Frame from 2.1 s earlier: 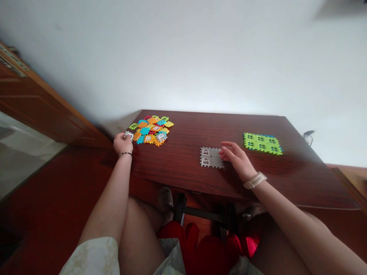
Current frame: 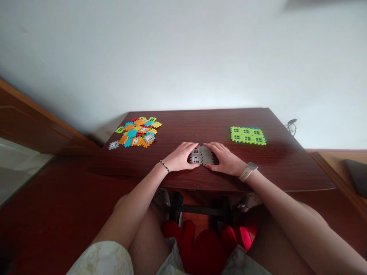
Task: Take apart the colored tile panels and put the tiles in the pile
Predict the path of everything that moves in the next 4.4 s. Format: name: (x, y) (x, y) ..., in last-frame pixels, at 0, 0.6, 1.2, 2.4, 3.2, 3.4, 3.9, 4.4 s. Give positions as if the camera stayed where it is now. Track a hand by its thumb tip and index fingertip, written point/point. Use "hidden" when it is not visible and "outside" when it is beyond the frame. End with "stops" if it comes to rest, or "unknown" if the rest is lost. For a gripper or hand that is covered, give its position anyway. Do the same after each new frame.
gray window tile: (196, 150) (191, 145) (194, 140) (134, 136) (124, 145) stops
gray window tile: (196, 160) (192, 155) (202, 150) (206, 149) (194, 151) (189, 149) (183, 143) (123, 136)
left hand: (197, 165)/(201, 145) (193, 161)/(195, 138) (200, 146)/(196, 133) (134, 137)/(131, 133) (174, 148)/(172, 138) (189, 154)/(190, 144) (183, 148)/(183, 134) (132, 135)/(123, 134)
right hand: (207, 165)/(202, 145) (206, 166)/(204, 142) (203, 148)/(200, 139) (209, 148)/(209, 144) (198, 149)/(199, 144) (194, 151)/(195, 144) (194, 149)/(194, 144) (203, 148)/(202, 142)

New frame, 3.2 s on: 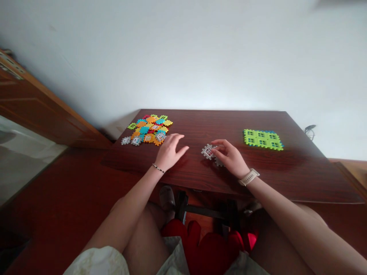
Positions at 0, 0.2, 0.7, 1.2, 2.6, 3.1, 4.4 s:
gray window tile: (208, 151) (203, 149) (196, 142) (136, 133) (130, 134) stops
plain gray tile: (218, 163) (218, 163) (218, 163) (218, 163) (233, 158) (230, 162) (217, 165)
plain gray tile: hidden hidden hidden (218, 152) (221, 158) (216, 161) (212, 165)
left hand: (186, 147)/(185, 137) (201, 154)/(203, 144) (194, 148)/(196, 133) (144, 132)/(136, 130) (222, 163)/(227, 152) (216, 167)/(224, 153) (214, 171)/(218, 154)
right hand: (212, 150)/(212, 145) (207, 151)/(208, 145) (207, 149)/(207, 144) (216, 149)/(214, 143) (229, 161)/(224, 147) (227, 167)/(222, 150) (215, 170)/(213, 147)

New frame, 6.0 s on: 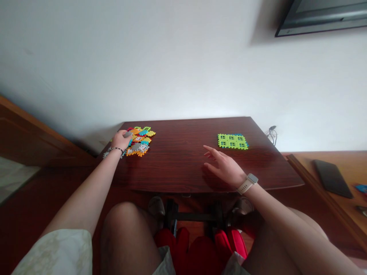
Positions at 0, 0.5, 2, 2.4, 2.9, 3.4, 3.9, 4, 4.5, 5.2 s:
green window tile pair: (223, 141) (223, 141) (190, 163) (190, 164) (189, 165) (177, 163) (189, 155) stops
green window tile pair: (232, 141) (232, 141) (200, 164) (200, 164) (199, 163) stops
green window tile pair: (241, 142) (241, 142) (210, 166) (209, 166) (206, 166) (205, 165) (203, 163) stops
left hand: (132, 137)/(128, 133) (137, 134)/(137, 131) (190, 174)/(192, 153) (194, 176)/(193, 154) (190, 174)/(193, 156) (181, 173)/(181, 152) (195, 164)/(190, 144) (197, 162)/(191, 143) (191, 152)/(190, 148) (193, 155)/(191, 153)
right hand: (207, 164)/(203, 146) (221, 148)/(221, 134) (205, 171)/(200, 162) (200, 174)/(197, 154) (200, 172)/(195, 155) (199, 171)/(196, 152) (196, 160)/(195, 150) (196, 158)/(195, 152) (201, 155)/(198, 152) (197, 154)/(195, 149)

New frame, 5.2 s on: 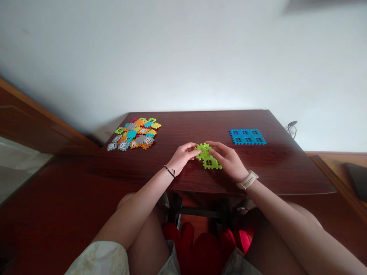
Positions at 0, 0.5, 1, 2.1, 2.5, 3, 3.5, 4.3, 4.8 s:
green window tile pair: (203, 150) (147, 131) hidden (132, 138) stops
green window tile pair: (209, 162) (209, 162) (209, 162) (205, 158) (205, 159) (205, 159) (204, 160) (204, 151) (203, 150)
left hand: (203, 151)/(200, 149) (147, 130)/(143, 130) unknown
right hand: (209, 150)/(205, 144) (209, 150)/(207, 140) (213, 149)/(211, 140) (211, 168)/(206, 145) (211, 167)/(205, 145) (213, 167)/(205, 146) (215, 166)/(205, 146) (207, 157)/(205, 142) (207, 153)/(202, 145)

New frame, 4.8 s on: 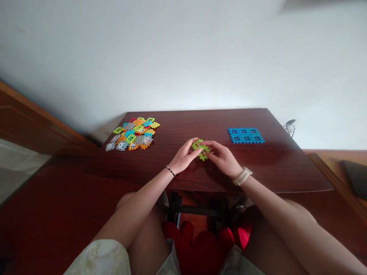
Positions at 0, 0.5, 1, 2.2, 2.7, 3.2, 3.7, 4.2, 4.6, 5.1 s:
green window tile pair: (201, 149) (199, 150) (199, 152) (131, 151) stops
left hand: (202, 151)/(200, 140) (195, 146)/(195, 140) (199, 153)/(198, 148) (134, 149)/(127, 153) (126, 136)/(127, 136) (122, 128)/(120, 124) (163, 134)/(165, 129) (208, 165)/(210, 150) (209, 165)/(213, 154) (206, 163)/(213, 154)
right hand: (206, 153)/(200, 144) (206, 158)/(196, 145) (204, 151)/(204, 140) (203, 144)/(202, 139) (204, 142)/(203, 137) (215, 146)/(212, 140) (212, 160)/(217, 142) (217, 163)/(212, 144) (215, 164)/(207, 147) (215, 164)/(205, 148)

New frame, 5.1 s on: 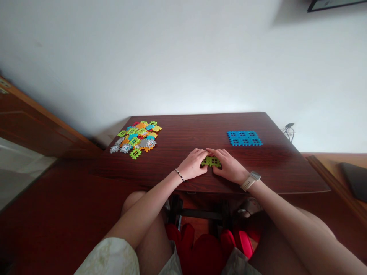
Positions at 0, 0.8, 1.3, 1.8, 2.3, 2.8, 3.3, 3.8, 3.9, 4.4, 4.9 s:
green window tile pair: (211, 161) (210, 161) (212, 161) (178, 141) (149, 131) (143, 124) stops
blue window tile panel: (245, 138) (245, 138) (245, 138) (245, 138) (245, 138) (245, 138) (245, 138) (240, 139) (237, 142) (213, 156) (211, 158)
left hand: (206, 165)/(213, 156) (211, 166)/(216, 154) (215, 168)/(219, 154) (183, 143)/(180, 132) (156, 134)/(153, 128) (147, 127)/(144, 123) (146, 122)/(148, 119) (191, 148)/(194, 147) (193, 151)/(197, 150) (206, 167)/(205, 146) (204, 167)/(207, 149)
right hand: (214, 166)/(205, 150) (220, 161)/(212, 144) (229, 156)/(220, 139) (228, 155)/(220, 138) (226, 156)/(219, 141) (225, 155)/(219, 141) (239, 140)/(238, 129) (233, 146)/(235, 138) (230, 149)/(231, 141) (211, 163)/(209, 156) (209, 166)/(206, 152)

